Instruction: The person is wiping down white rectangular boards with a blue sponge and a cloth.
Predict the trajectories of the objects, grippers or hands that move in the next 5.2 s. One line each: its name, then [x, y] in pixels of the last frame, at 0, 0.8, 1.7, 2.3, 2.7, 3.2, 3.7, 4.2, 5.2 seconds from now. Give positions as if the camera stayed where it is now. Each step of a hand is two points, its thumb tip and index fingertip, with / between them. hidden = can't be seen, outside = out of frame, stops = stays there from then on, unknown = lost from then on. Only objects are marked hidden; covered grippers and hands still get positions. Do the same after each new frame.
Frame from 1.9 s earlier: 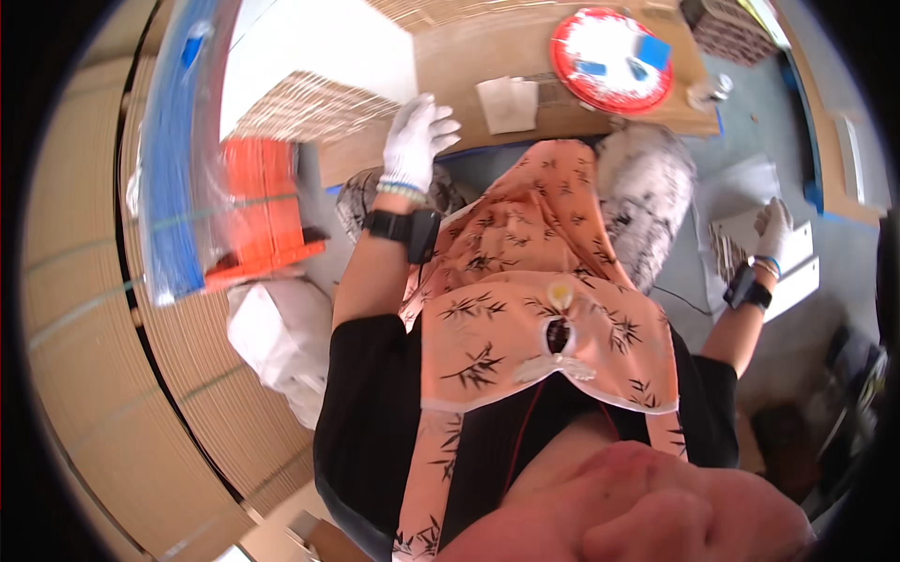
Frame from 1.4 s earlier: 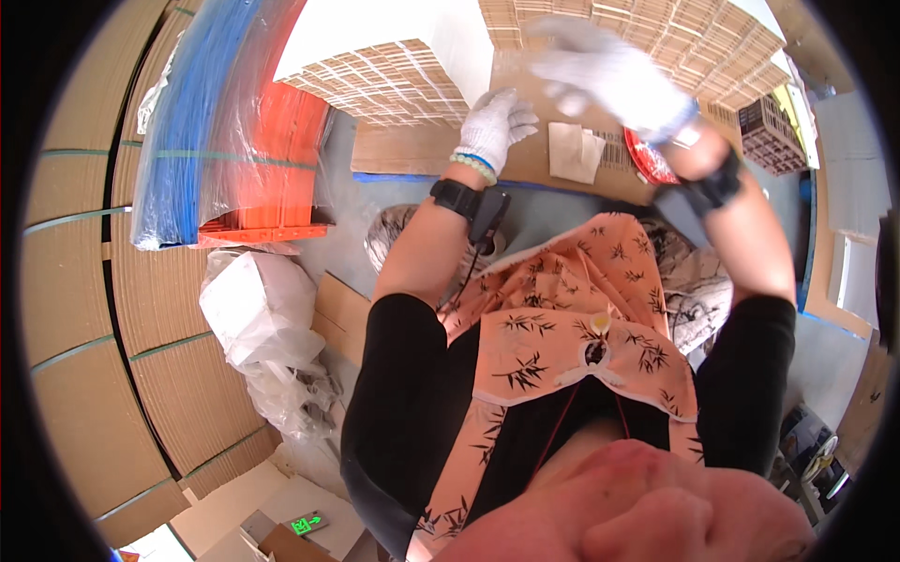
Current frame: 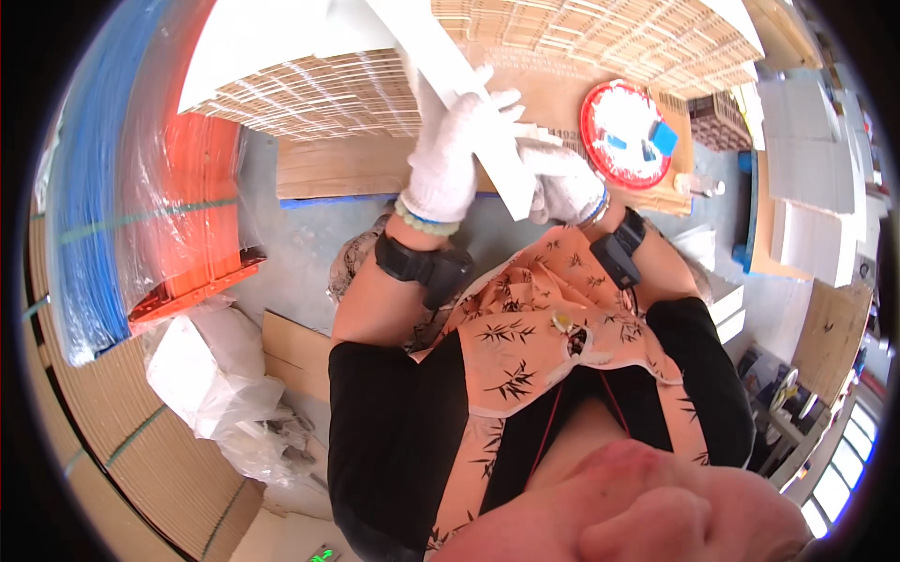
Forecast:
white board with two holes: [453, 84] [486, 121] [544, 126] [507, 127] [498, 131] [532, 126] [577, 143] [540, 121] [510, 122]
off-white cloth: [541, 139] [524, 149] [517, 183] [510, 221] [587, 157] [615, 86] [665, 77] [605, 38] [556, 37]
left hand: [460, 88]/[466, 57] [462, 98]/[508, 98] [527, 150]/[572, 128] [461, 53]/[517, 46] [445, 48]/[509, 39] [520, 120]/[555, 81] [567, 209]/[586, 178] [550, 192]/[562, 162] [523, 148]/[496, 103]
right hand: [528, 151]/[495, 163] [521, 187]/[516, 179] [627, 23]/outside [513, 242]/[499, 237] [602, 163]/[598, 158] [635, 103]/[640, 78] [650, 61]/[642, 6] [606, 89]/[614, 36] [582, 81]/[584, 60]

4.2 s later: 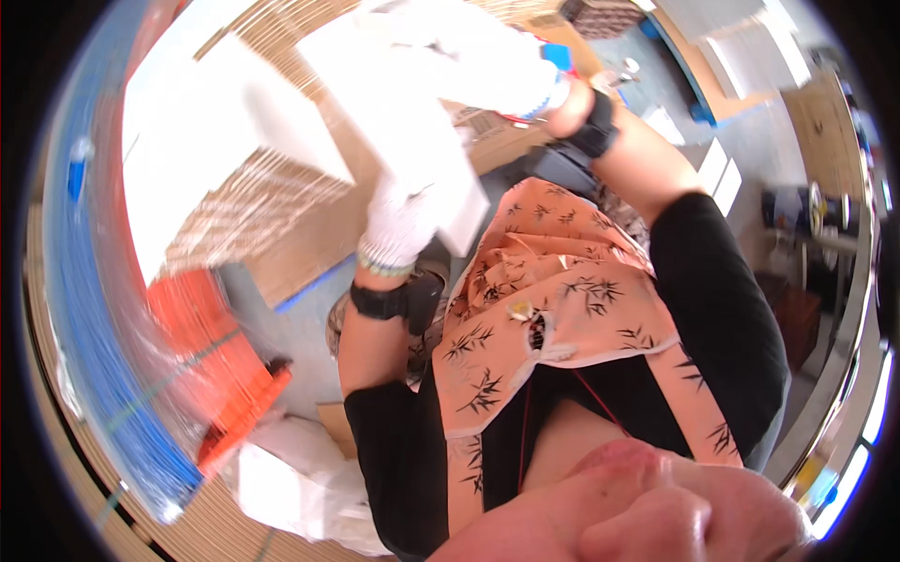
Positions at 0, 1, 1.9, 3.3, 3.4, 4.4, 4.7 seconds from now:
white board with two holes: [399, 126] [393, 140] [394, 151] [445, 149] [444, 146] [400, 160] [393, 182]
off-white cloth: [394, 21] [395, 42] [367, 54] [414, 84] [417, 79] [432, 208] [473, 182]
left hand: [448, 178]/[446, 144] [417, 153]/[373, 133] [353, 147]/[391, 126] [432, 147]/[456, 126] [428, 145]/[452, 123] [330, 122]/[378, 82] [280, 139]/[330, 84]
right hand: [395, 69]/[362, 27] [394, 72]/[384, 55] [373, 76]/[341, 37] [396, 112]/[376, 75] [399, 110]/[383, 75] [455, 214]/[417, 216] [486, 155]/[470, 133]

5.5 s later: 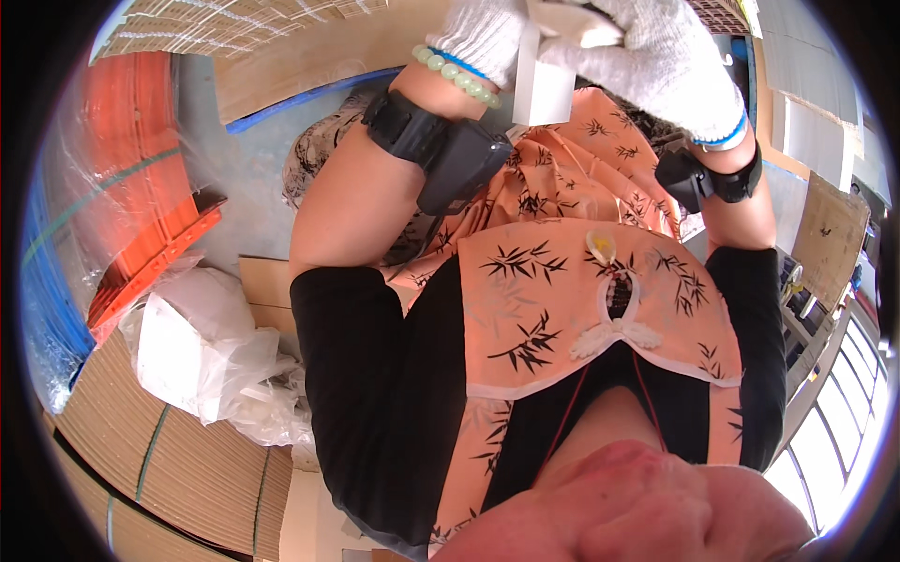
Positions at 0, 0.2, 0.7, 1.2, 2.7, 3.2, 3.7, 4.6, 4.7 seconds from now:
white board with two holes: [543, 77] [538, 88] [542, 98] [550, 115] outside [545, 23] [510, 69] outside outside
off-white cloth: [574, 22] [564, 33] [567, 43] [569, 60] hidden hidden outside [473, 101] [533, 85]
left hand: outside outside outside outside [611, 22]/outside [543, 25]/[588, 22] [508, 72]/[495, 33] unknown
right hand: [550, 68]/[544, 5] [546, 72]/[540, 9] [551, 82]/[547, 26] [557, 89]/[553, 38] unknown

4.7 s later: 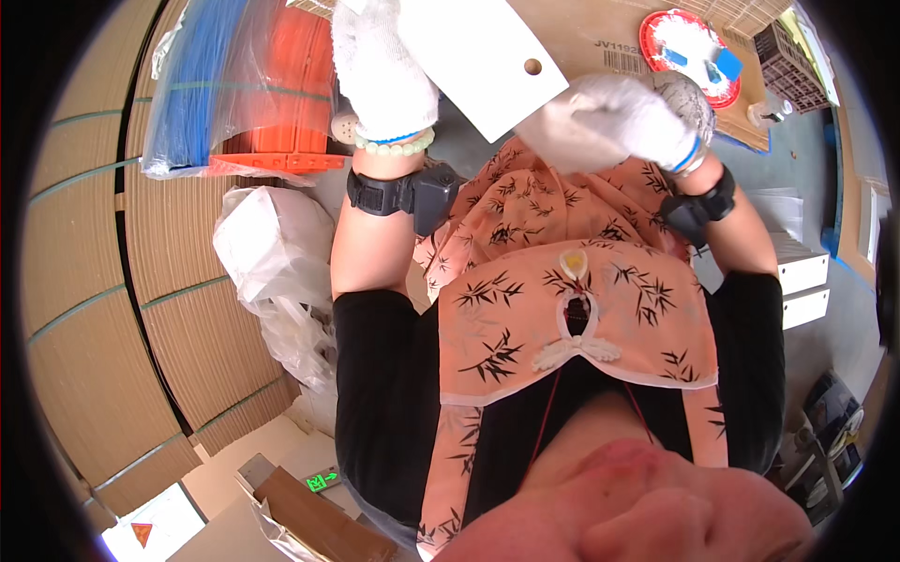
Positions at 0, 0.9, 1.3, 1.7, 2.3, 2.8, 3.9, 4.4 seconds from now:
white board with two holes: [475, 45] [532, 112] [530, 123] [533, 117] [510, 113] [524, 111] [537, 120] [545, 126]
off-white cloth: [565, 133] outside outside [634, 38] [647, 98] stops
small blue sponge block: [712, 70] [712, 70] [712, 70] [712, 70] [712, 70] [784, 90] [778, 77] [774, 77]
left hand: outside [518, 149]/[534, 105] [502, 142]/[519, 108] [507, 114]/[519, 101] [480, 100]/[497, 94] [499, 91]/[515, 94] [514, 101]/[522, 102] [525, 107]/[531, 112]
right hand: [575, 124]/[566, 114] outside outside [638, 64]/[630, 50] [718, 132]/[721, 124] [771, 136]/[781, 139] [772, 122]/[772, 124] [764, 118]/[769, 116]

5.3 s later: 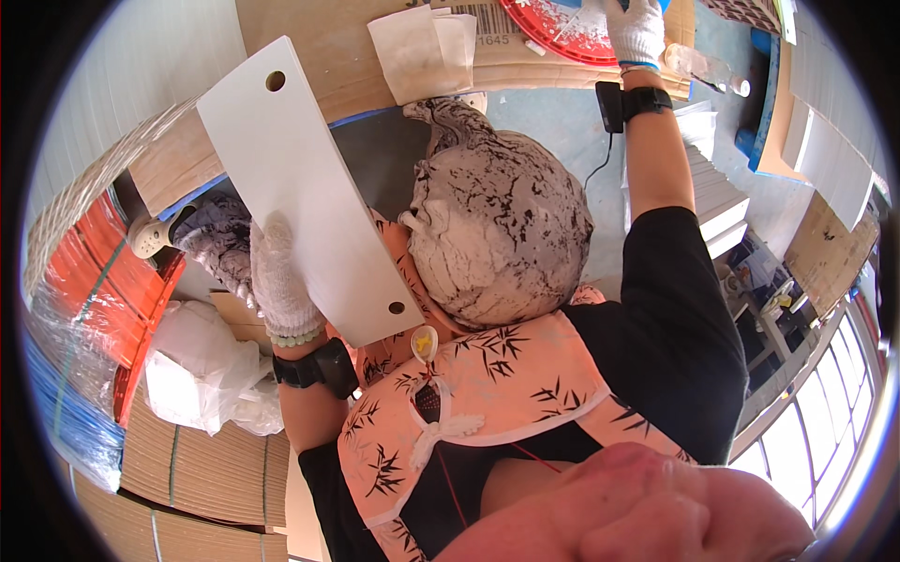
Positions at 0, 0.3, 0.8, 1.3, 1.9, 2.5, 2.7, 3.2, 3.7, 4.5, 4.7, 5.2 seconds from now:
white board with two holes: [305, 201] [303, 201] [315, 227] [359, 278] [366, 277] [364, 290] [368, 283] [368, 284] [364, 283] stops
small blue sponge block: [623, 4] [628, 6] [642, 5] [478, 25] [200, 284] [226, 272] [230, 268] [229, 280] [224, 312] [229, 329] [229, 342] [231, 342]
left hand: [272, 220]/[285, 181] [268, 219]/[285, 181] [286, 282]/[288, 216] [335, 327]/[350, 272] [347, 321]/[361, 258] [346, 323]/[364, 264] [350, 318]/[366, 259] [349, 317]/[365, 259] [347, 317]/[359, 257] [347, 310]/[360, 250] stops
right hand: outside outside outside outside [190, 181]/[171, 146] [225, 177]/[200, 154] [223, 171]/[201, 153] [252, 179]/[201, 173] [259, 206]/[211, 225] [253, 232]/[216, 235] [245, 248]/[218, 257] [256, 237]/[219, 255]

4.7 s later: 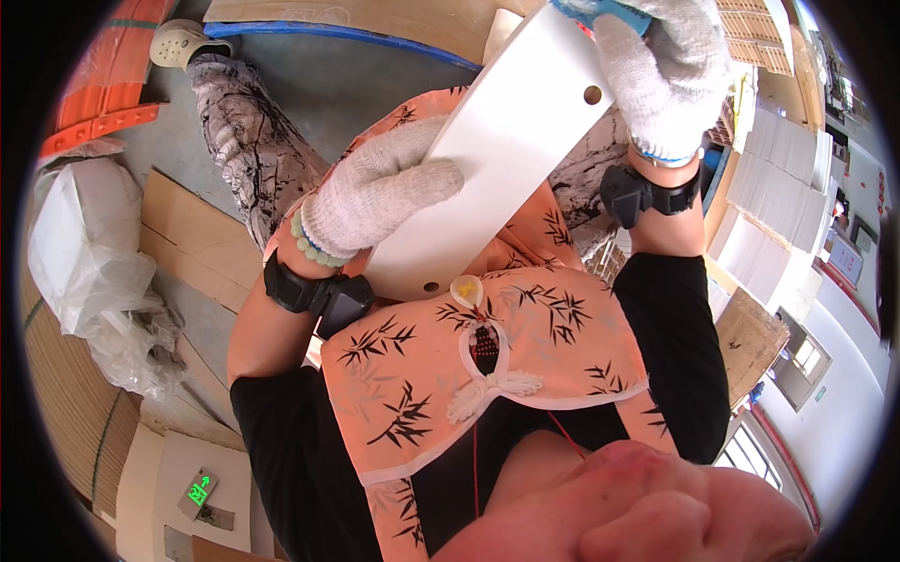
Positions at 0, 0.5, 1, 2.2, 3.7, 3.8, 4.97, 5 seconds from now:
white board with two holes: [495, 157] [493, 156] hidden [481, 154] [384, 97] [379, 96] [418, 9] [405, 6]
small blue sponge block: [602, 13] [596, 15] [591, 13] [578, 10] [651, 27] [631, 28] [589, 4] outside
right hand: [608, 15]/outside [602, 20]/outside [587, 24]/outside outside [688, 30]/[673, 19] [656, 12]/[638, 2] [642, 11]/outside [663, 7]/outside

